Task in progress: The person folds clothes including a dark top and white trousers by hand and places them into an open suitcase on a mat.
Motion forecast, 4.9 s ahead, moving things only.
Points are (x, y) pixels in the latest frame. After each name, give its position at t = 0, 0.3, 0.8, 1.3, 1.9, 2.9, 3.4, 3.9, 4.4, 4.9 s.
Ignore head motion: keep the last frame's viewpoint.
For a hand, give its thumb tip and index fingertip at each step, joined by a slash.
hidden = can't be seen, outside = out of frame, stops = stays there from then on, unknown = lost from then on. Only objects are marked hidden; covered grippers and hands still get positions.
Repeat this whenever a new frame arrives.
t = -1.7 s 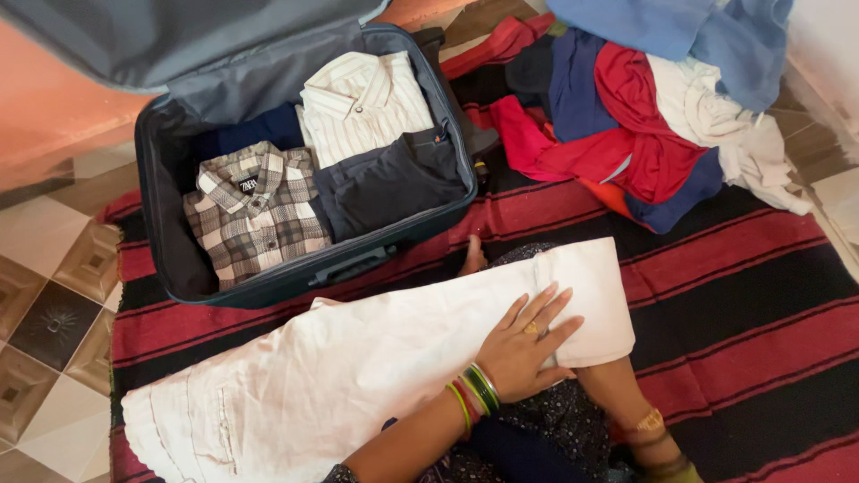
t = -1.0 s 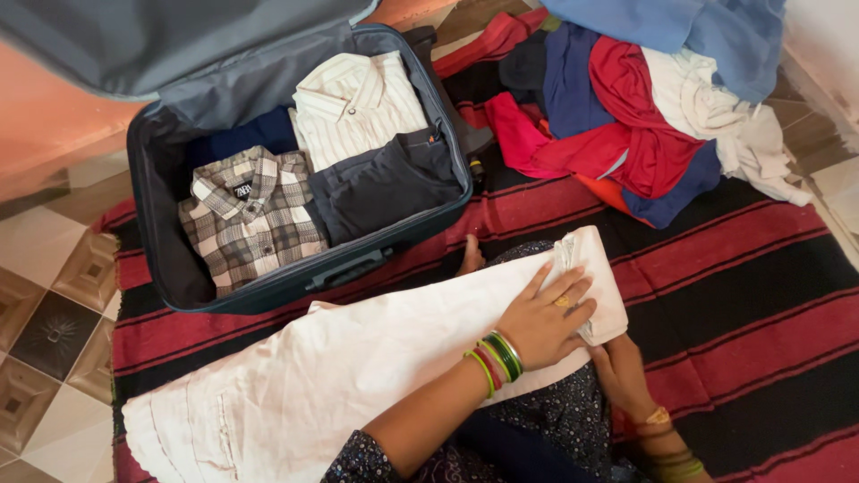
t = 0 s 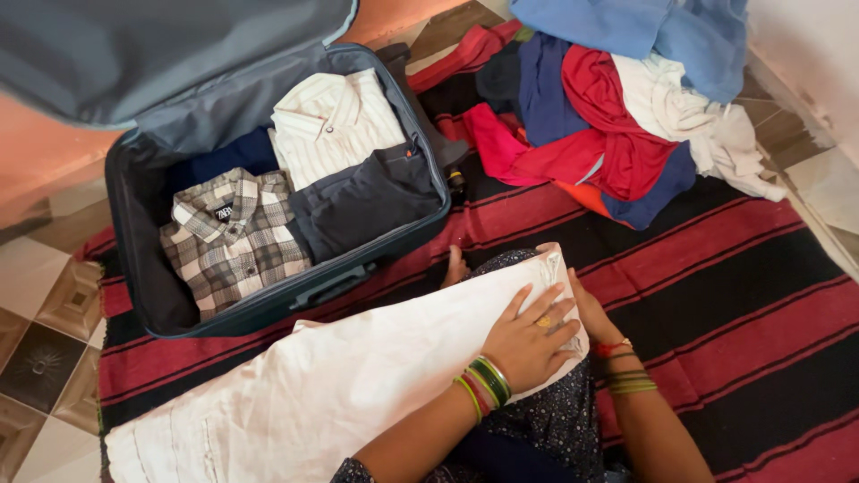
white trousers: (356, 382) (368, 374) (380, 372) (347, 384) (342, 384) (341, 396) (336, 396) (327, 403) (302, 412) (295, 421)
left hand: (574, 357)/(576, 324) (567, 359)/(583, 322) (551, 360)/(564, 319) (538, 359)/(545, 333) (482, 341)/(469, 311) (522, 369)/(479, 291) (521, 369)/(482, 298) (502, 374)/(473, 323) (470, 389)/(471, 353) (409, 393)/(383, 335)
right hand: (571, 270)/(543, 273) (607, 279)/(596, 275) (622, 301)/(625, 273) (515, 384)/(506, 336) (516, 376)/(508, 341) (495, 283)/(491, 241) (545, 348)/(567, 294) (516, 394)/(524, 329) (451, 421)/(442, 360) (435, 438)/(438, 363)

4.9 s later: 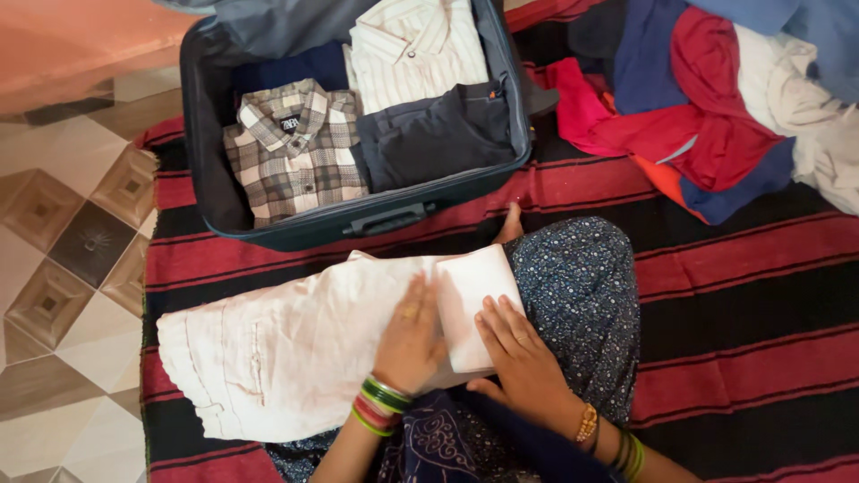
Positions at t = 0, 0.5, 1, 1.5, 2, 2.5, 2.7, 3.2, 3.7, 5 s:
white trousers: (336, 342) (339, 346) (349, 344) (338, 346) (315, 350) (309, 356) (316, 353) (304, 358) (307, 355) (272, 373)
left hand: (445, 340)/(430, 279) (484, 359)/(454, 289) (487, 362)/(450, 295) (475, 360)/(447, 324) (413, 328)/(435, 324) (416, 353)/(381, 305) (411, 352)/(380, 304) (406, 352)/(369, 306) (403, 354)/(370, 309) (323, 398)/(302, 365)
right hand: (468, 385)/(483, 316) (466, 331)/(479, 272) (469, 300)/(471, 248) (490, 341)/(506, 282) (445, 363)/(423, 341) (432, 367)/(419, 322) (410, 340)/(409, 294) (384, 286)/(395, 247) (418, 325)/(429, 283) (342, 379)/(329, 373)

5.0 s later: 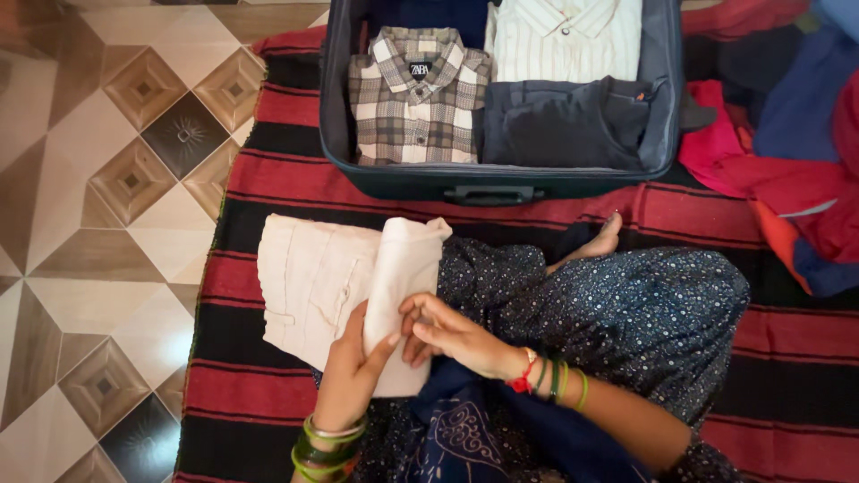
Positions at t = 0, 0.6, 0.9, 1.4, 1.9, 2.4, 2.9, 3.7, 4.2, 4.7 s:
white trousers: (352, 298) (350, 295) (351, 290) (347, 289) (353, 305) (372, 325) (373, 318) (384, 354) (372, 348) (369, 374)
left hand: (393, 336)/(379, 299) (384, 329)/(355, 290) (392, 326)/(345, 284) (397, 320)/(348, 277) (352, 346)/(295, 301) (321, 363)/(277, 332) (316, 285)/(294, 263) (322, 342)/(313, 335) (319, 358)/(309, 325) (322, 364)/(352, 335)
right hand: (418, 325)/(401, 315) (379, 320)/(380, 257) (364, 298)/(366, 238) (377, 240)/(380, 205) (400, 306)/(415, 264) (441, 286)/(428, 270) (404, 299)/(393, 221) (428, 307)/(412, 288) (427, 365)/(400, 323) (436, 411)/(414, 398)

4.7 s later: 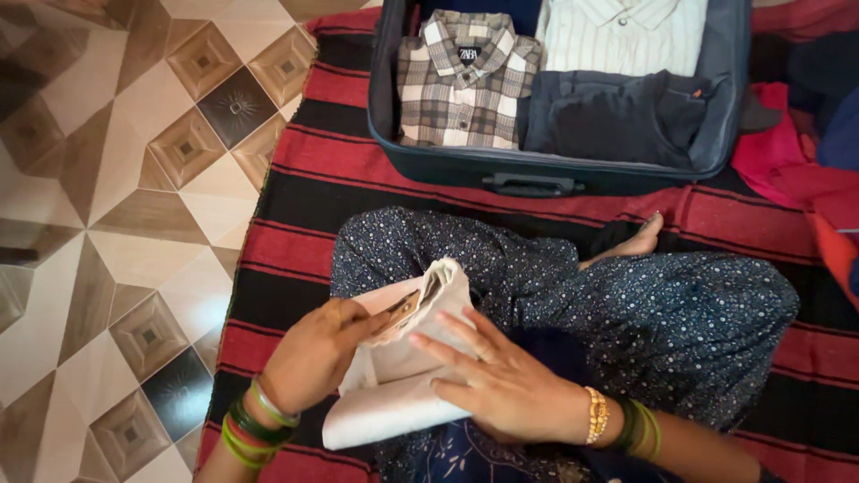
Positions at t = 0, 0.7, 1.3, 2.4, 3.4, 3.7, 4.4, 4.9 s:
white trousers: (400, 360) (405, 350) (405, 329) (384, 321) (394, 317) (400, 307) (377, 297) (386, 317)
left hand: (353, 343)/(386, 319) (335, 399)/(380, 352) (333, 315)/(345, 328) (357, 344)/(328, 328) (345, 285)/(336, 278) (375, 271)/(367, 275) (353, 255)/(354, 257) (372, 268)/(358, 269)
right hand: (464, 405)/(443, 389) (474, 390)/(454, 358) (430, 296)/(428, 292) (421, 305)/(434, 274) (406, 268)/(430, 264) (416, 251)/(433, 232) (380, 268)/(379, 242) (397, 278)/(388, 251)

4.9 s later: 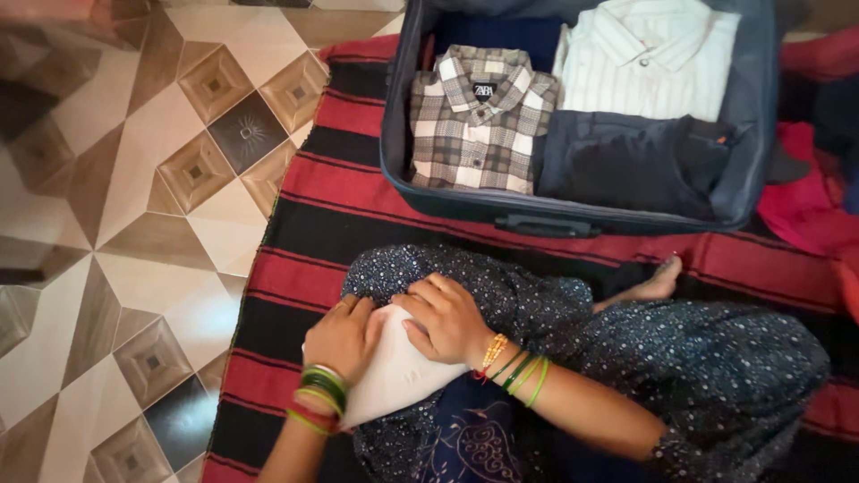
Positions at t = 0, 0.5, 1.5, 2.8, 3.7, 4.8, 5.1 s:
white trousers: (395, 365) (403, 363) (399, 355) (401, 350) (402, 331) (393, 370) (415, 353)
left hand: (381, 312)/(366, 312) (394, 390)/(359, 337) (400, 346)/(376, 306) (389, 348)/(337, 316) (360, 347)/(344, 332) (333, 419)/(311, 365) (340, 348)/(324, 326)
right hand: (406, 326)/(397, 298) (441, 389)/(431, 331) (412, 361)/(418, 353) (439, 318)/(434, 298) (454, 327)/(469, 265) (486, 415)/(468, 328) (466, 315)/(465, 299)

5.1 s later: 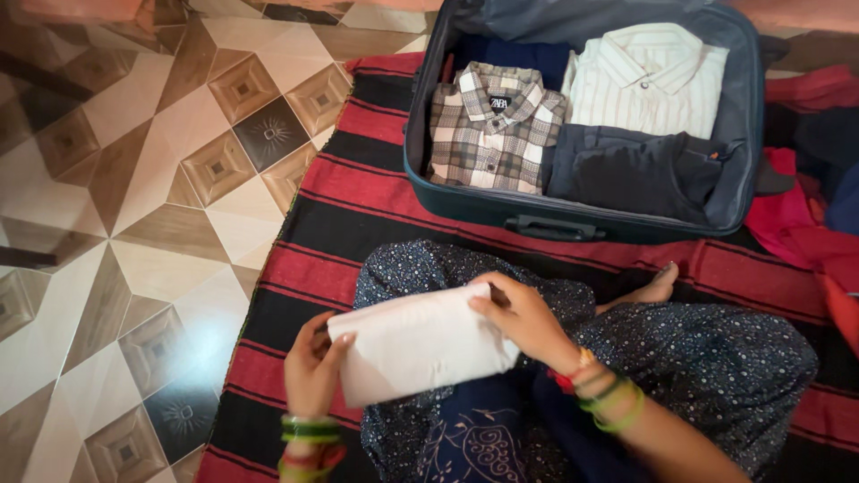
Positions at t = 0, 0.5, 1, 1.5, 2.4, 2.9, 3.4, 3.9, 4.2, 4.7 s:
white trousers: (421, 342) (425, 332) (413, 331) (414, 329) (411, 336) (404, 324) (412, 338) (379, 306) (394, 326) (397, 320)
left hand: (349, 335)/(334, 314) (351, 312)/(355, 291) (342, 301)/(358, 302) (346, 298)/(359, 299) (388, 276)/(369, 296) (385, 264)/(369, 286) (385, 281)/(369, 301) (343, 310)/(334, 304) (384, 343)/(370, 343) (389, 319)/(363, 282)
right hand: (473, 305)/(472, 292) (469, 281)/(459, 266) (448, 278)/(446, 283) (452, 274)/(449, 279) (399, 281)/(414, 279) (401, 268)/(418, 275) (403, 298)/(418, 286) (413, 332)/(407, 301) (434, 377)/(428, 363) (401, 316)/(400, 294)

